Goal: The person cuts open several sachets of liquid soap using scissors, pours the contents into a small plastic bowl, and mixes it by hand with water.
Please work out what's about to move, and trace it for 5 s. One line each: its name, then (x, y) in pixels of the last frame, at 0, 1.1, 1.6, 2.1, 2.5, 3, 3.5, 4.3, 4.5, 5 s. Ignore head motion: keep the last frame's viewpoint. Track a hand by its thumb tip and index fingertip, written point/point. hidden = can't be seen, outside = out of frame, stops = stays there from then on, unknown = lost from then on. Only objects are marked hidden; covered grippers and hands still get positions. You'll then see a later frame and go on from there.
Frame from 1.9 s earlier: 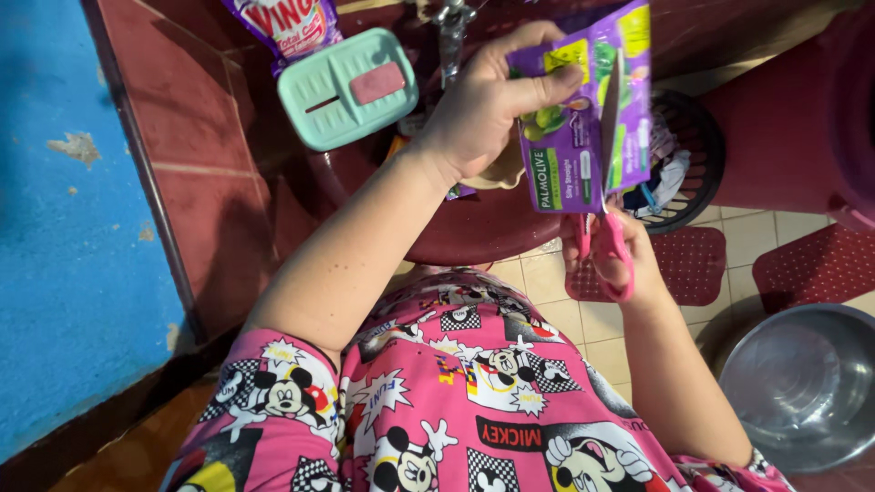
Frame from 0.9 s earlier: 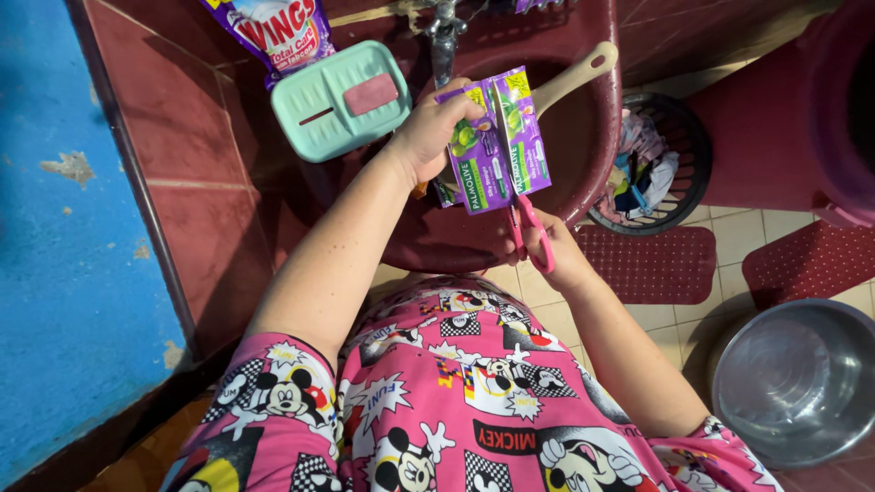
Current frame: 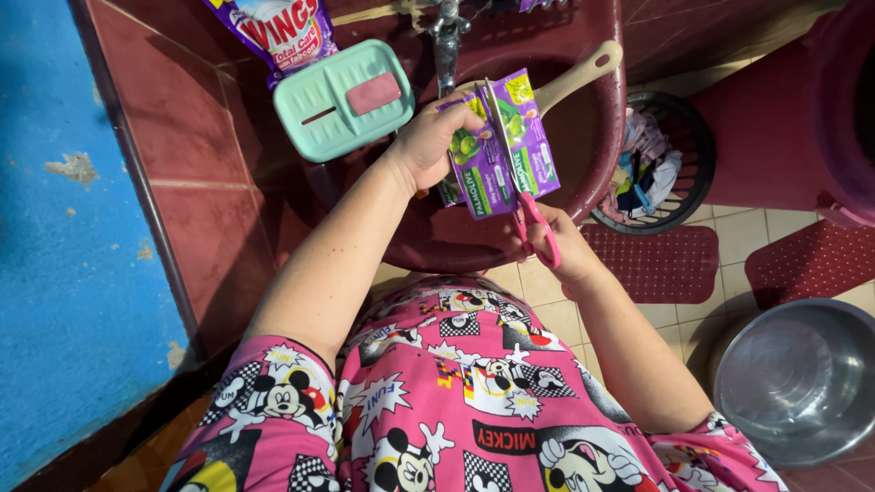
pink-handled scissors: (517, 190) (511, 181) (507, 177) (509, 179) (506, 174) (517, 178) (529, 171) (563, 143) (581, 160) (569, 214)
strip of purple Palmolive sachets: (502, 145) (499, 154) (494, 156) (496, 157) (491, 155) (501, 137) (519, 129) (476, 138) (468, 131) (467, 139)
single purple Palmolive sachet: hidden hidden hidden hidden hidden (463, 163) (471, 158) (433, 166) (442, 178) (460, 203)
left hand: (480, 121)/(498, 98) (480, 137)/(493, 128) (462, 110)/(490, 117) (458, 115)/(489, 123) (468, 126)/(491, 131) (458, 113)/(481, 113) (466, 113)/(492, 110) (441, 149)/(455, 122) (458, 157)/(453, 129) (497, 148)/(490, 144)
right hand: (526, 232)/(510, 233) (528, 224)/(509, 221) (522, 215)/(511, 225) (518, 212)/(512, 229) (519, 217)/(517, 228) (522, 214)/(522, 220) (546, 218)/(533, 211) (568, 172)/(551, 182) (586, 184)/(566, 198) (568, 240)/(554, 251)

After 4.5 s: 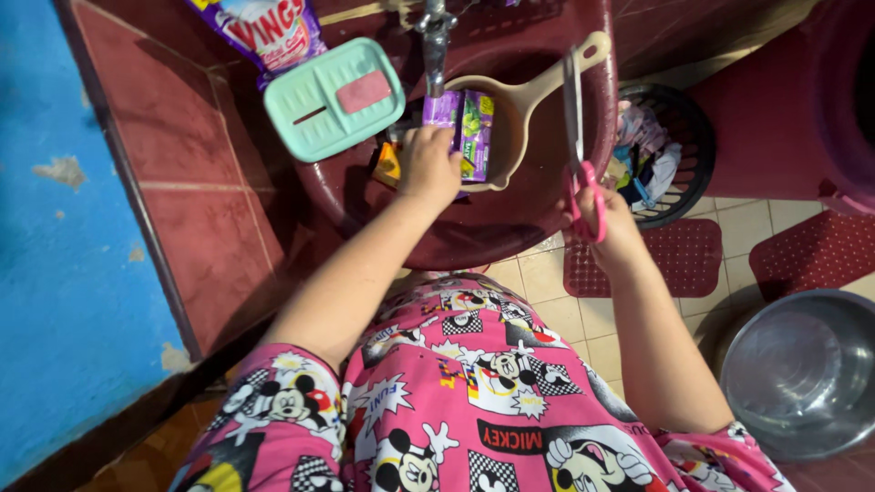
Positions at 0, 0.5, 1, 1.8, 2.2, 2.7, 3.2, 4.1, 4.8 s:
pink-handled scissors: (578, 159) (568, 212) (593, 210) (549, 245) (531, 243) (518, 222) (514, 219) (517, 206) (499, 201)
strip of purple Palmolive sachets: (465, 133) (464, 140) (503, 90) (519, 95) (518, 102) (518, 95) (516, 94) (523, 93) (515, 88)
single purple Palmolive sachet: (439, 180) (454, 204) stops
left hand: (456, 158)/(450, 130) (495, 148)/(487, 144) (465, 94)/(504, 72) (453, 102)/(463, 81) (482, 123)/(486, 106) (476, 123)/(486, 101) (475, 122)/(485, 105) (477, 120)/(481, 99) (472, 122)/(453, 70)
right hand: (584, 182)/(565, 197) (568, 239)/(554, 250) (589, 244)/(562, 240) (556, 275)/(542, 282) (558, 276)/(524, 282) (524, 263)/(512, 264) (517, 255)/(507, 258) (521, 248)/(508, 244) (511, 230)/(492, 240)

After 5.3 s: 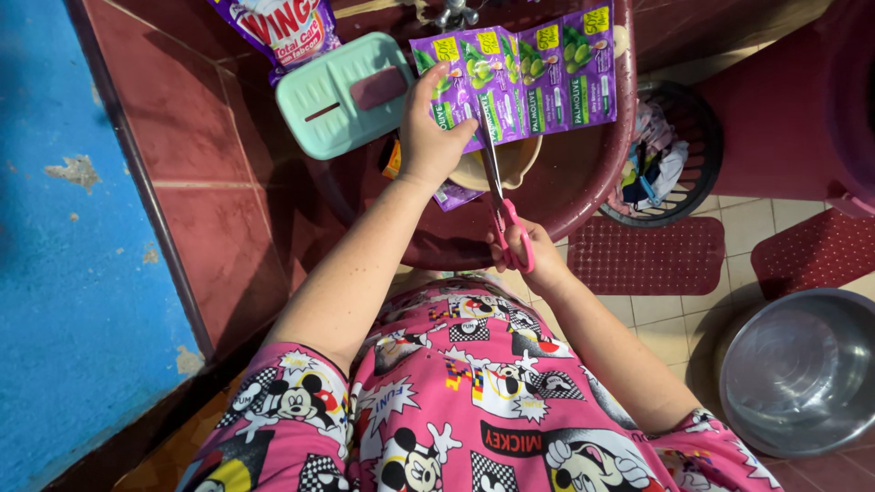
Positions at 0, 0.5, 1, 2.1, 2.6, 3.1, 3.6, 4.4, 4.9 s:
pink-handled scissors: (498, 194) (492, 177) (488, 173) (495, 156) (492, 150) (494, 146) (499, 143) (497, 150) (500, 151)
strip of purple Palmolive sachets: (517, 82) (518, 77) (516, 82) (515, 91) (511, 93) (506, 102) (508, 108) (508, 115) (493, 113)
left hand: (472, 122)/(444, 66) (466, 123)/(436, 68) (468, 129)/(438, 75) (479, 144)/(450, 84) (475, 154)/(449, 93) (478, 161)/(451, 98) (479, 167)/(456, 106) (474, 177)/(454, 116) (474, 180)/(454, 118)
right hand: (505, 223)/(493, 239) (505, 199)/(487, 224) (512, 195)/(487, 223) (509, 183)/(487, 195) (503, 181)/(488, 184) (509, 174)/(491, 187) (511, 168)/(497, 191) (502, 183)/(493, 188) (513, 181)/(496, 188)

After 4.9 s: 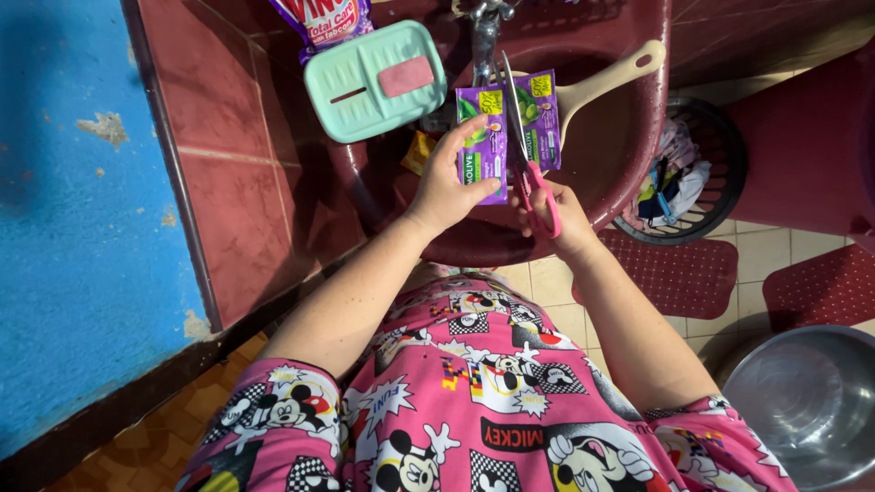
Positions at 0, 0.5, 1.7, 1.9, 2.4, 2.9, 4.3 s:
pink-handled scissors: (524, 157) (521, 154) (598, 224) (584, 227) (532, 227) (521, 207) (517, 190)
strip of purple Palmolive sachets: (536, 120) (536, 120) (531, 105) (526, 81) (500, 81) (500, 86) (506, 92)
single purple Palmolive sachet: (481, 145) (483, 157) (432, 146) stops
left hand: (497, 184)/(483, 120) (497, 197)/(487, 135) (520, 130)/(531, 110) (509, 95)/(513, 74) (480, 80)/(471, 69) (489, 128)/(472, 74) (498, 140)/(476, 76)
right hand: (535, 188)/(515, 194) (532, 187)/(514, 199) (593, 264)/(572, 260) (574, 274)/(569, 266) (544, 255)/(525, 269) (527, 237)/(510, 243) (531, 222)/(510, 228)

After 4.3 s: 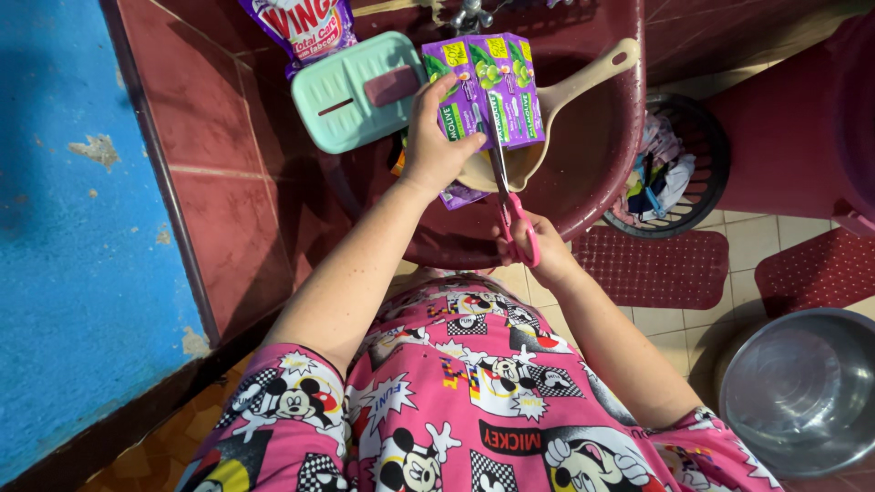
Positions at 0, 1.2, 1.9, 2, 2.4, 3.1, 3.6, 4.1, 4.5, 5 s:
pink-handled scissors: (503, 189) (511, 160) (513, 157) (513, 156) (517, 153) (521, 146) (525, 148) (528, 153) (524, 165) (561, 140)
strip of purple Palmolive sachets: (485, 92) (497, 105) (488, 112) (488, 111) (491, 106) (495, 78) stops
single purple Palmolive sachet: hidden hidden hidden hidden hidden (486, 142) (490, 153) (488, 158) (483, 154) (451, 161)
left hand: (481, 139)/(456, 78) (499, 156)/(475, 92) (496, 121)/(491, 76) (496, 123)/(490, 76) (502, 129)/(497, 81) (509, 146)/(508, 96) (510, 160)/(510, 108) (509, 163)/(509, 107) (506, 156)/(501, 95) (458, 174)/(472, 147)
right hand: (518, 219)/(498, 227) (514, 186)/(499, 195) (520, 187)/(502, 190) (518, 197)/(501, 192) (523, 197)/(504, 186) (525, 178)/(507, 190) (521, 191)/(503, 182) (529, 189)/(511, 194) (526, 202)/(511, 202) (563, 173)/(542, 181)

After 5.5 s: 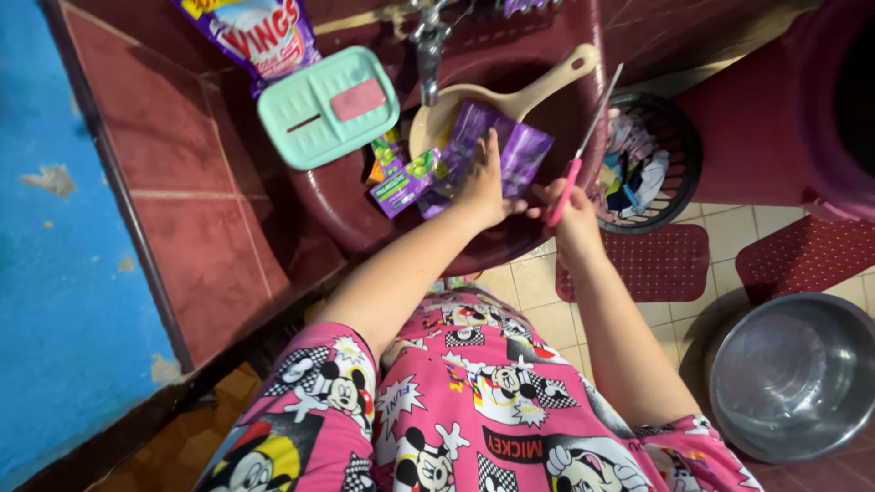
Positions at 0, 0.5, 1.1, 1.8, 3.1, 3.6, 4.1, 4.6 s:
pink-handled scissors: (578, 156) (557, 149) (568, 181) (532, 234) (511, 206) (510, 203) (516, 192) (510, 198)
strip of purple Palmolive sachets: (498, 150) (508, 159) (488, 104) (468, 67) (473, 111) (477, 110) (482, 118) (470, 114)
left hand: (524, 206)/(488, 126) (483, 201)/(482, 143) (434, 128)/(447, 102) (442, 95)/(442, 67) (474, 141)/(430, 59) (491, 145)/(474, 85) (498, 154)/(486, 95) (488, 145)/(475, 90)
right hand: (553, 187)/(549, 188) (562, 178)/(522, 188) (560, 223)/(542, 209) (541, 276)/(521, 262) (520, 251)/(501, 244) (517, 244)/(500, 240) (523, 236)/(504, 234) (521, 239)/(501, 241)

